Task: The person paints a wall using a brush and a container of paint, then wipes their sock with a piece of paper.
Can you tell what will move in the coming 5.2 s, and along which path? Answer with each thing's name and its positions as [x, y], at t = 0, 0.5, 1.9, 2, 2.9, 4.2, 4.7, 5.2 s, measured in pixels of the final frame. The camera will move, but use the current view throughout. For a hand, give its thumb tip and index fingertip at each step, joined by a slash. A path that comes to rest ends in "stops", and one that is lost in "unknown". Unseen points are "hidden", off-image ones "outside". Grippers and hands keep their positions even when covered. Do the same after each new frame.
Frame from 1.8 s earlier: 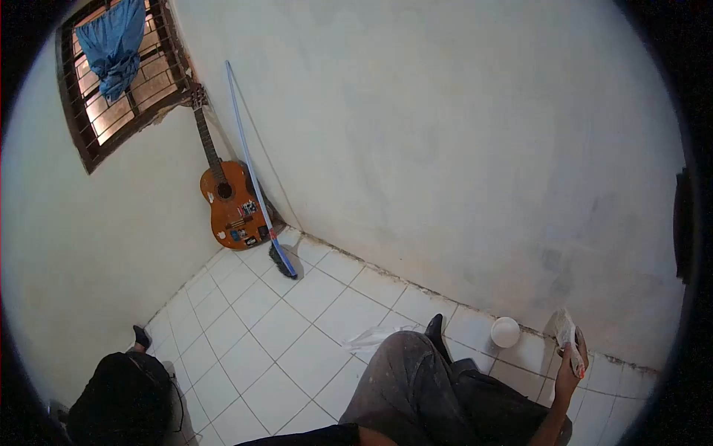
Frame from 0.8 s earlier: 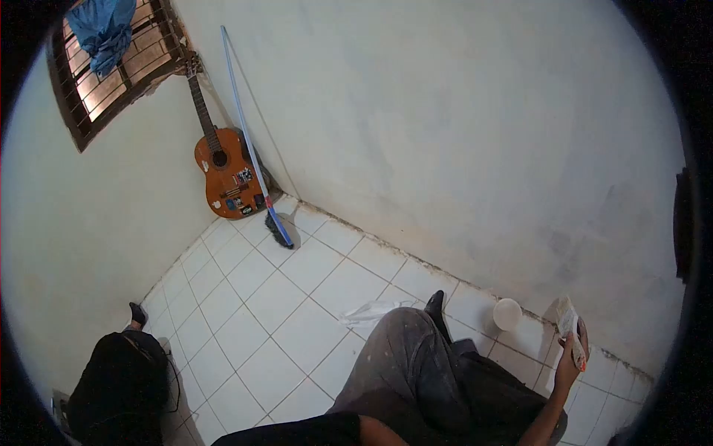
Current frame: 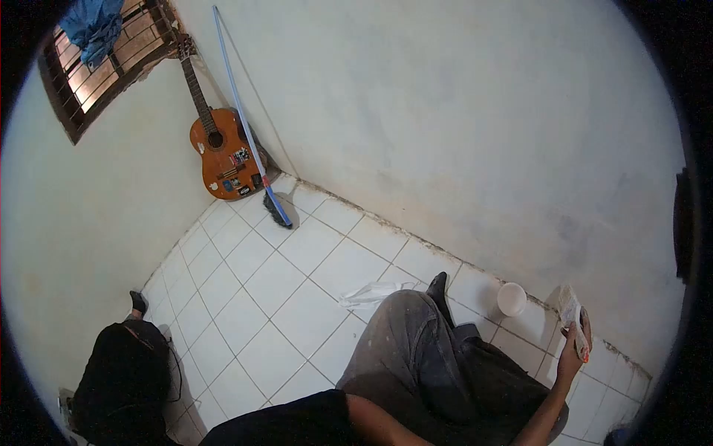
paint-covered brush with orange handle tip: [575, 319] [573, 318] [580, 331] [581, 331] [579, 335] [585, 334] [578, 328] [572, 275]
left hand: outside outside [524, 272]/[525, 258] [495, 257]/[492, 250] [483, 254]/[482, 244] [475, 253]/[475, 238] [478, 260]/[481, 244] [486, 255]/[488, 241]
right hand: [578, 323]/[584, 308] [576, 321]/[582, 308] [574, 329]/[588, 312] [578, 328]/[591, 314] [577, 331]/[585, 321] [584, 330]/[592, 322] [577, 320]/[581, 314] [567, 268]/[573, 266]

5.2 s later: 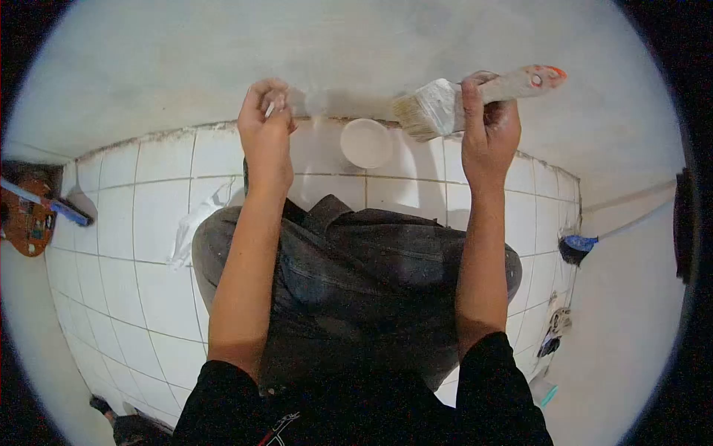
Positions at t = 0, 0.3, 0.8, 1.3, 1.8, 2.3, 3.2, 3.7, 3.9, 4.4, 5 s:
paint-covered brush with orange handle tip: [474, 96] [423, 106] [406, 116] [399, 117] [398, 118] [492, 106] [586, 147] [597, 137] [590, 126] [594, 127] [578, 121]
left hand: [290, 106]/[283, 84] [279, 106]/[273, 77] [264, 109]/[257, 82] [263, 106]/[256, 81] [261, 108]/[255, 81] [259, 97]/[252, 80] [285, 114]/[281, 98] [303, 116]/[304, 101] [310, 115]/[312, 104] [314, 119]/[316, 106] [311, 124]/[315, 107]
right hand: [463, 85]/[468, 80] [405, 107]/[420, 93] [398, 120]/[406, 107] [388, 120]/[398, 108] [383, 120]/[398, 111] [517, 96]/[503, 97] [599, 150]/[592, 128] [604, 129]/[602, 115] [592, 110]/[597, 106] [597, 113]/[601, 106] [577, 104]/[583, 98]

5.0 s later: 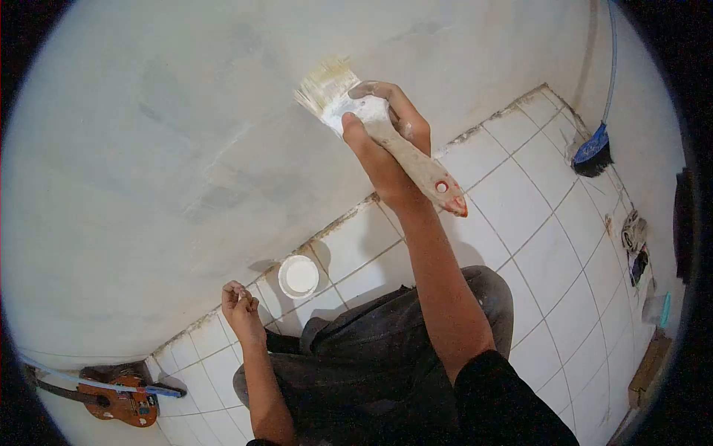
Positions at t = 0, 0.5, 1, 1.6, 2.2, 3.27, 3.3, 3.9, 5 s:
paint-covered brush with orange handle tip: [377, 127] [402, 127] [396, 135] [286, 243] [291, 247] hidden hidden [272, 265] [277, 263]
left hand: [248, 296]/[240, 288] [248, 295]/[239, 288] [245, 293]/[241, 285] [254, 293]/[248, 279] [255, 278]/[248, 270] [248, 271]/[239, 268] [248, 272]/[239, 269] [229, 290]/[227, 285] [225, 291]/[223, 286]
right hand: [351, 118]/[357, 95] [366, 110]/[376, 92] [355, 130]/[352, 118] [274, 259]/[271, 246] [280, 251]/[276, 239] [280, 221]/[282, 203] [293, 213]/[291, 196] [257, 268]/[268, 254] [263, 264]/[271, 254]

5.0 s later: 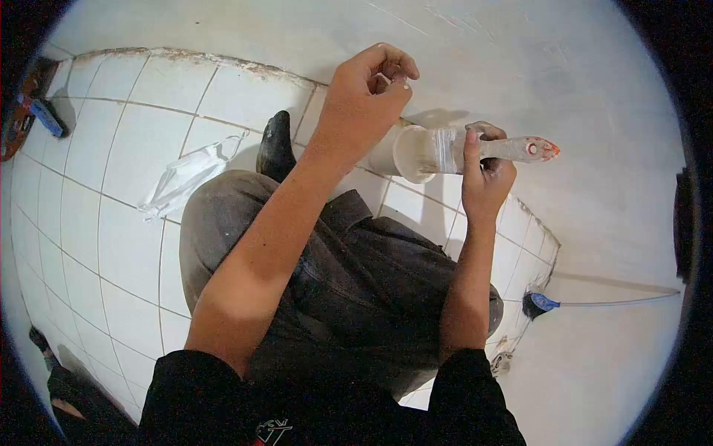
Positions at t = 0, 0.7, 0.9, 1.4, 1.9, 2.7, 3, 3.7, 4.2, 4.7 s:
paint-covered brush with orange handle tip: [476, 149] [479, 151] [520, 157] [567, 198] [612, 258] [611, 225] [624, 224] [622, 229] [635, 249] [637, 253]
left hand: [404, 85]/[411, 80] [400, 80]/[408, 74] [397, 79]/[407, 70] [388, 80]/[386, 64] [386, 88]/[393, 83] [383, 94]/[389, 90] [385, 98]/[392, 93] [391, 101]/[398, 101] [388, 103]/[399, 97] [383, 108]/[396, 98]
right hand: [468, 131]/[470, 131] [463, 135]/[467, 135] [541, 143]/[534, 137] [592, 195]/[586, 173] [610, 279]/[618, 256] [616, 225]/[618, 212] [628, 226]/[630, 213] [624, 230]/[628, 215] [635, 246]/[643, 246] [638, 259]/[644, 250]

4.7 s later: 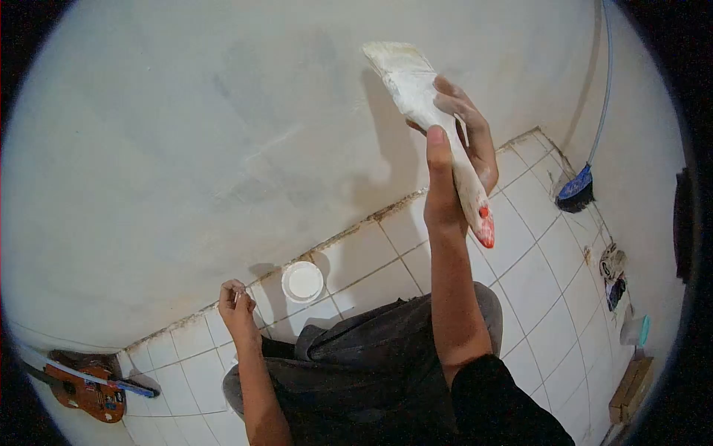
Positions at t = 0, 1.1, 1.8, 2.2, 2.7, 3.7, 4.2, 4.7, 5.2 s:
paint-covered brush with orange handle tip: [431, 123] [401, 115] [345, 207] [291, 258] [289, 268] [282, 275] [284, 274] [297, 236] [342, 193]
right hand: [439, 124]/[437, 99] [395, 120]/[390, 96] [313, 192]/[312, 198] [275, 268]/[291, 258] [274, 272]/[291, 263] [270, 279]/[289, 270] [271, 280]/[292, 270] [273, 232]/[293, 238] [359, 146]/[342, 165]

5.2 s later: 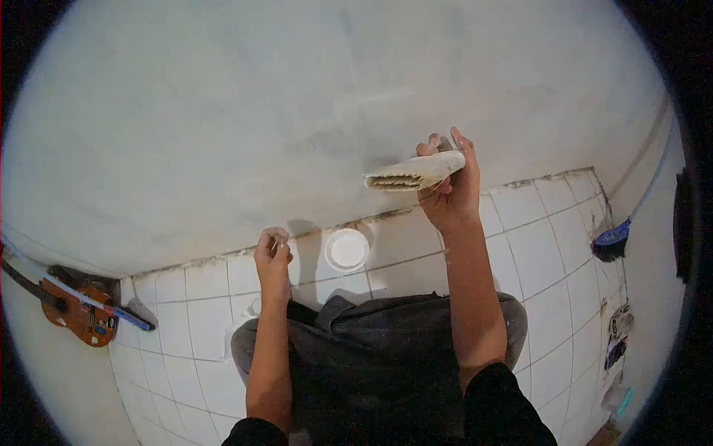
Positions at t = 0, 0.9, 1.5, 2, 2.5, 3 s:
paint-covered brush with orange handle tip: [429, 169] [545, 124] [527, 113] [544, 107] [536, 110] [538, 149]
left hand: [286, 244]/[286, 239] [289, 242]/[287, 237] [295, 246]/[294, 241] [297, 245]/[296, 242] stops
right hand: [458, 129]/[437, 142] [559, 144]/[545, 119] [526, 129]/[522, 103] [543, 120]/[547, 87] [537, 114]/[532, 87] [535, 143]/[526, 128]

